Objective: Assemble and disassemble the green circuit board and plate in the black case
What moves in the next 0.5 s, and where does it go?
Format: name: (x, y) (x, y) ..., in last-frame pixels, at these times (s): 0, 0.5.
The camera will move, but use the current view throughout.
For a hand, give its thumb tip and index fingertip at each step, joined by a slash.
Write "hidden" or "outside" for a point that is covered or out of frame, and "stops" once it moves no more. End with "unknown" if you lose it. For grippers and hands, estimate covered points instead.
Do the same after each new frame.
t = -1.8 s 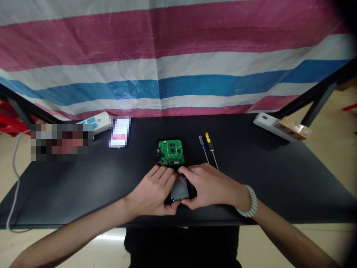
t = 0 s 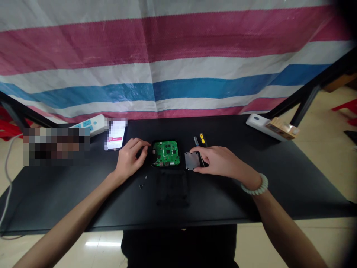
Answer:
right hand: (197, 168)/(192, 154) (184, 173)/(192, 169)

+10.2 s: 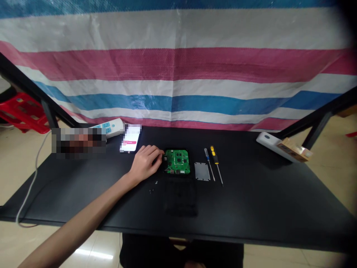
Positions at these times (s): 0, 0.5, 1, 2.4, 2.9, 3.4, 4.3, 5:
green circuit board: (177, 162) (177, 162) (177, 162) (177, 160) (176, 155) (173, 148) (175, 143) (175, 145)
black plastic case: (177, 163) (177, 163) (177, 163) (177, 162) (176, 155) (173, 148) (176, 144) (175, 145)
left hand: (160, 155)/(163, 155) (160, 155)/(163, 156) (159, 152)/(163, 153) (158, 152)/(162, 150) (165, 153)/(163, 159) (166, 151)/(163, 155) (161, 148)/(167, 148) (166, 155)/(169, 153)

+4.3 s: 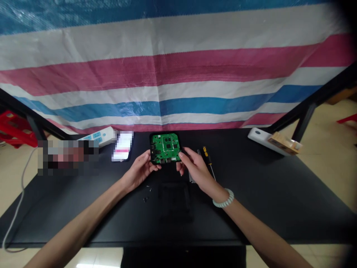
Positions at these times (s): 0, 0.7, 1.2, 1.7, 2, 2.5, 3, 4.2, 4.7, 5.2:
green circuit board: (166, 148) (166, 150) (163, 150) (167, 151) (168, 152) (168, 152) (168, 153) (188, 146) (184, 153) (184, 153)
black plastic case: (166, 149) (166, 150) (163, 151) (167, 152) (168, 153) (167, 153) (167, 153) (167, 159) (173, 167) (173, 167)
left hand: (151, 155)/(158, 154) (157, 161)/(161, 159) (157, 160)/(159, 157) (161, 165)/(161, 158) (161, 166)/(161, 158) (160, 165)/(161, 157) (160, 164)/(160, 160) (157, 162)/(156, 147) (159, 169)/(161, 172) (158, 171)/(159, 175)
right hand: (179, 152)/(177, 156) (178, 155)/(177, 149) (182, 155)/(180, 147) (174, 164)/(177, 143) (172, 167)/(179, 144) (175, 164)/(180, 147) (182, 154)/(183, 152) (196, 143)/(198, 146) (192, 147)/(195, 150) (191, 148)/(195, 152)

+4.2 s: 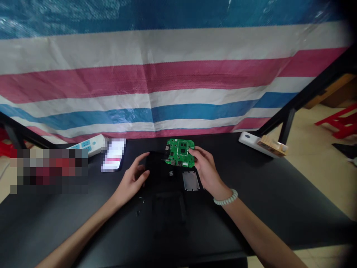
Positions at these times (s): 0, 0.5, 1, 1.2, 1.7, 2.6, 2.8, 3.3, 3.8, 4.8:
green circuit board: (181, 153) (178, 160) (177, 160) (177, 160) (166, 167) (142, 173) (139, 169) (128, 168) (120, 190) (114, 207)
black plastic case: (161, 167) (166, 175) stops
left hand: (150, 170)/(149, 154) (152, 177)/(154, 181) (151, 180)/(152, 184) (151, 182)/(152, 186) (146, 167)/(151, 169) (138, 156)/(135, 162) (136, 154)/(134, 157) (120, 157)/(120, 159) (110, 181)/(111, 173) (102, 197)/(106, 186)
right hand: (188, 149)/(191, 151) (185, 153)/(188, 156) (184, 154)/(188, 158) (184, 154)/(188, 157) (174, 161)/(177, 165) (174, 165)/(172, 165) (181, 156)/(178, 157) (226, 143)/(223, 142) (232, 155)/(228, 153) (226, 156)/(221, 154)

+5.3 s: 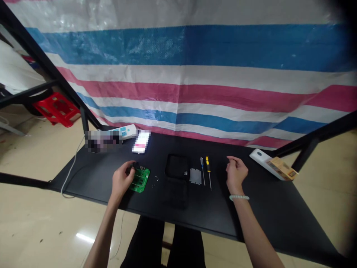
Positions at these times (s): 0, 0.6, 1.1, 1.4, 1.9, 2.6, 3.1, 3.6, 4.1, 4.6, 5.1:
green circuit board: (138, 179) (138, 178) (137, 188) (184, 214) (207, 208) (200, 204) stops
left hand: (133, 168)/(135, 163) (132, 167)/(135, 162) (129, 174)/(129, 168) (177, 197)/(177, 188) (132, 174)/(135, 172) (133, 168)/(136, 167) (138, 168)/(141, 168) (140, 169)/(145, 170) (139, 167)/(142, 168) stops
right hand: (231, 160)/(228, 158) (232, 160)/(229, 158) (237, 173)/(233, 170) (193, 218)/(198, 198) (215, 207)/(219, 195) (215, 202)/(218, 195) (219, 200)/(219, 196) (219, 199)/(223, 197) (216, 200)/(217, 195) (209, 206)/(211, 194) (199, 211)/(204, 191)

